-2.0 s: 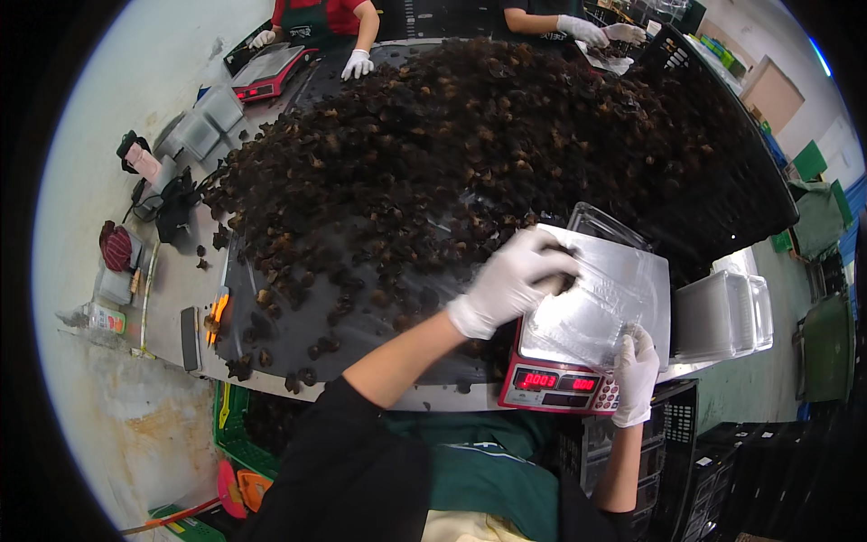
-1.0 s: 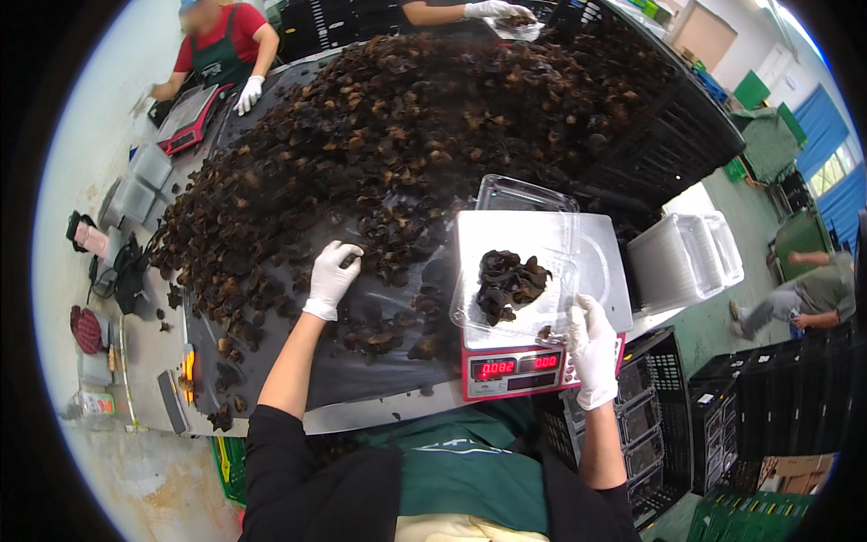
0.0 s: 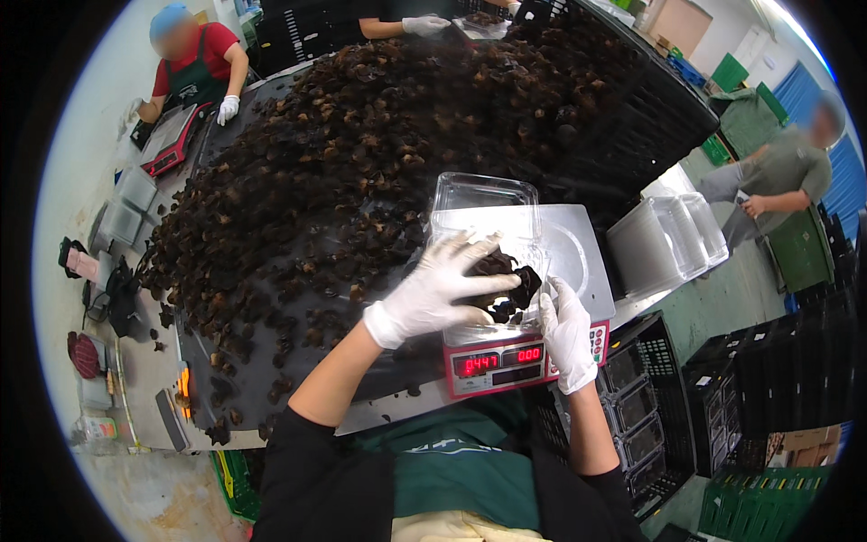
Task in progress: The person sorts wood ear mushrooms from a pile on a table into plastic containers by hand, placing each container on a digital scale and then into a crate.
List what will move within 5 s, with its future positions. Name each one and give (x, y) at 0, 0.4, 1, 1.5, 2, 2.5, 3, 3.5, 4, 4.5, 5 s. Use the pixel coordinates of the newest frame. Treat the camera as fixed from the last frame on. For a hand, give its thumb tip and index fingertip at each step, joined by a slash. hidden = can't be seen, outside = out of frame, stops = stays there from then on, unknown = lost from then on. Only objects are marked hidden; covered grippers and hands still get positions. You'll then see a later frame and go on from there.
clear plastic clamshell container: (486, 252) (483, 255) (488, 262) (478, 258) (478, 275) (602, 339) (629, 497) (642, 471) hidden hidden hidden
handful of wood ear mushrooms: (499, 285) (483, 287) (483, 287) (483, 287) (479, 279) (594, 337) hidden hidden hidden hidden hidden
left hand: (486, 321)/(511, 282) (364, 288)/(367, 268) (442, 272)/(471, 254) (424, 214)/(420, 182) (422, 311)/(416, 285) (446, 331)/(445, 302) (344, 283)/(350, 267) (538, 381)/(548, 375) (617, 466)/(607, 485) (488, 282)/(501, 268) (400, 278)/(412, 258)
right hand: (545, 295)/(552, 278) (555, 299)/(562, 283) (551, 305)/(555, 288) (534, 306)/(532, 293) (541, 314)/(523, 299) (642, 360)/(644, 332) (655, 486)/(650, 487) (714, 295)/(716, 298) (686, 203)/(689, 210) (663, 248)/(669, 257) (657, 261)/(667, 259)

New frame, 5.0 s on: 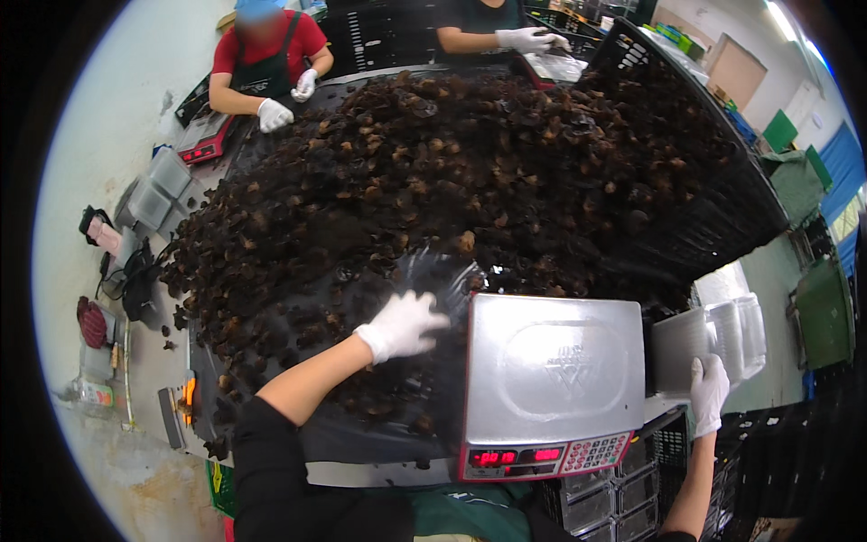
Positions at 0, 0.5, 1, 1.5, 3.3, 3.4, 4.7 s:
clear plastic clamshell container: hidden hidden hidden hidden (560, 362) (562, 360) (524, 354)
left hand: (431, 344)/(447, 324) (337, 179)/(326, 154) (383, 358)/(391, 329) (429, 390)/(428, 350) (377, 404)/(388, 396) (375, 401)/(384, 392) (342, 361)/(344, 351)
right hand: (696, 362)/(706, 360) (698, 358)/(707, 355) (699, 357)/(708, 354) (697, 349)/(706, 349) (622, 414)/(638, 395) (617, 412)/(632, 392) (582, 408)/(593, 388)

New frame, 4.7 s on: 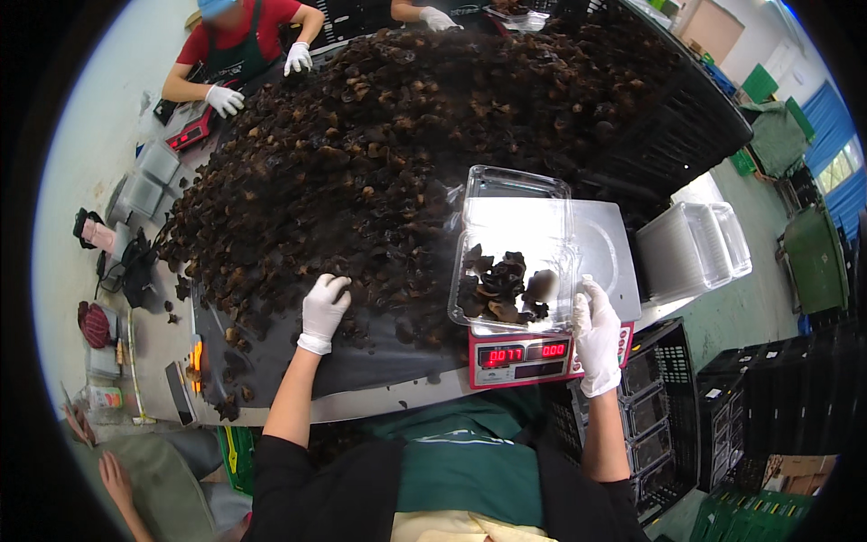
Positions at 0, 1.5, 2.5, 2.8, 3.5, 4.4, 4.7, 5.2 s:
clear plastic clamshell container: (516, 252) (490, 257) (505, 253) (510, 255) (521, 252) (521, 252) (518, 250) (499, 251)
left hand: (345, 291)/(347, 280) (366, 399)/(376, 395) (290, 324)/(274, 306) (291, 298)/(287, 297) (439, 233)/(439, 214) (362, 291)/(368, 272) (375, 258)/(377, 244) (473, 269)/(507, 253)
right hand: (578, 298)/(585, 280) (468, 342)/(461, 299) (505, 336)/(498, 312) (560, 313)/(558, 291) (568, 322)/(560, 318) (496, 348)/(501, 321) (565, 303)/(569, 279) (570, 298)/(572, 280)

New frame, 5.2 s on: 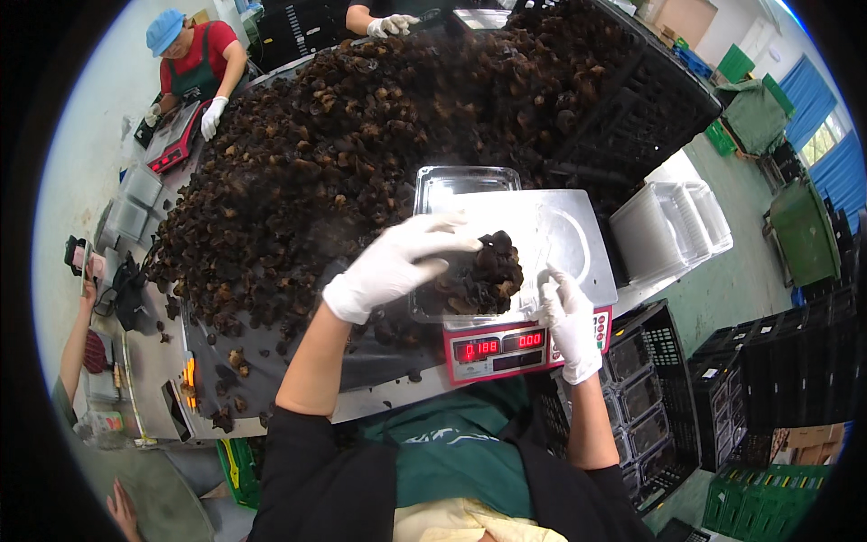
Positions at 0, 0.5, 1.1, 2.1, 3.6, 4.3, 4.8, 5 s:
clear plastic clamshell container: (467, 247) (469, 243) (459, 280) (607, 389) (599, 399) stops
clear plastic clamshell container: hidden hidden hidden hidden (723, 212) (478, 238) (471, 249) (476, 249)
handful of wood ear mushrooms: hidden hidden hidden hidden hidden (493, 252) (474, 276) (474, 276)
left hand: (439, 264)/(469, 246) (415, 194)/(407, 161) (400, 304)/(395, 274) (399, 320)/(401, 307) (404, 298)/(403, 270) (496, 272)/(508, 245) (324, 277)/(313, 252) (360, 321)/(349, 286)
right hand: (542, 286)/(544, 269) (555, 283)/(558, 266) (518, 320)/(524, 281) (645, 374)/(643, 378) (724, 236)/(719, 230) (502, 327)/(504, 321) (554, 296)/(551, 290) (556, 291)/(552, 287)

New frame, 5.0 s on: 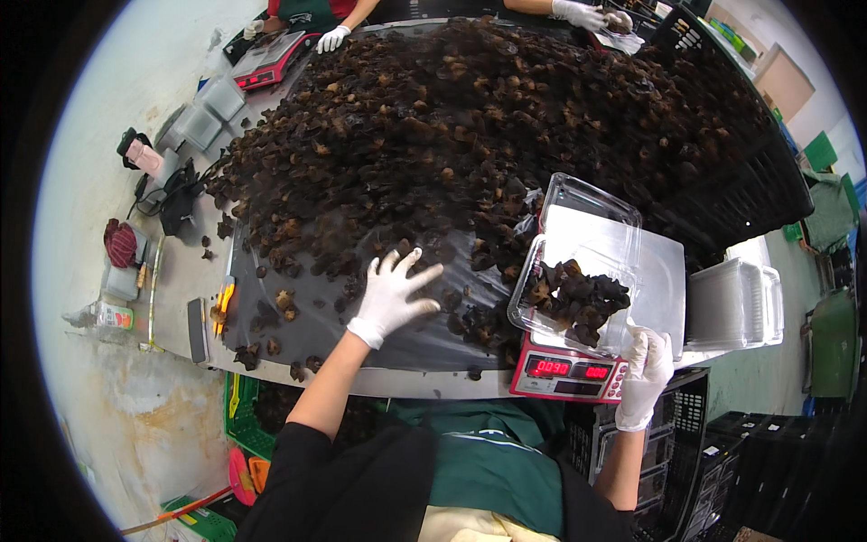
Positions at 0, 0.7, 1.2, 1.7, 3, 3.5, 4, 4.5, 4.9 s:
clear plastic clamshell container: (578, 270) (577, 266) (581, 266) (573, 268) (532, 297) (665, 416) (611, 487) (619, 473) (619, 473)
handful of wood ear mushrooms: (577, 299) (577, 299) (577, 299) (577, 299) (559, 299) (661, 414) hidden hidden hidden
left hand: (431, 302)/(431, 263) (468, 244)/(472, 228) (544, 271)/(561, 243) (439, 269)/(443, 252) (494, 325)/(497, 283) (536, 358)/(545, 336) (458, 296)/(463, 281) (489, 257)/(501, 227) (495, 300)/(500, 267)
right hand: (640, 335)/(636, 329) (616, 323)/(631, 303) (623, 322)/(630, 302) (627, 327)/(637, 307) (610, 344)/(604, 318) (704, 438)/(704, 419) (641, 480)/(637, 473) (728, 407)/(727, 403) (737, 317)/(741, 315)

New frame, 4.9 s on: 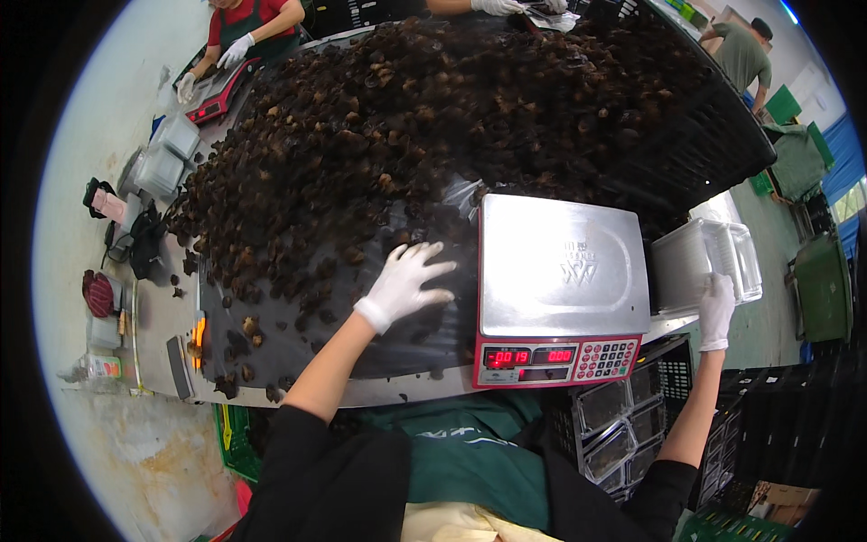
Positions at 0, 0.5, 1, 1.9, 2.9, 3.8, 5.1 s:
clear plastic clamshell container: hidden hidden (567, 251) (540, 246) (537, 247) (531, 243) (528, 244)
handful of wood ear mushrooms: hidden hidden (432, 270) (525, 274) stops
left hand: (448, 297)/(450, 264) (449, 314)/(462, 271) (442, 287)/(450, 274) (386, 207)/(390, 188) (449, 245)/(460, 226) (481, 241)/(481, 208) (412, 319)/(419, 298)
right hand: (708, 279)/(712, 276) (729, 278)/(728, 277) (594, 331)/(589, 321) (592, 299)/(592, 285) stops

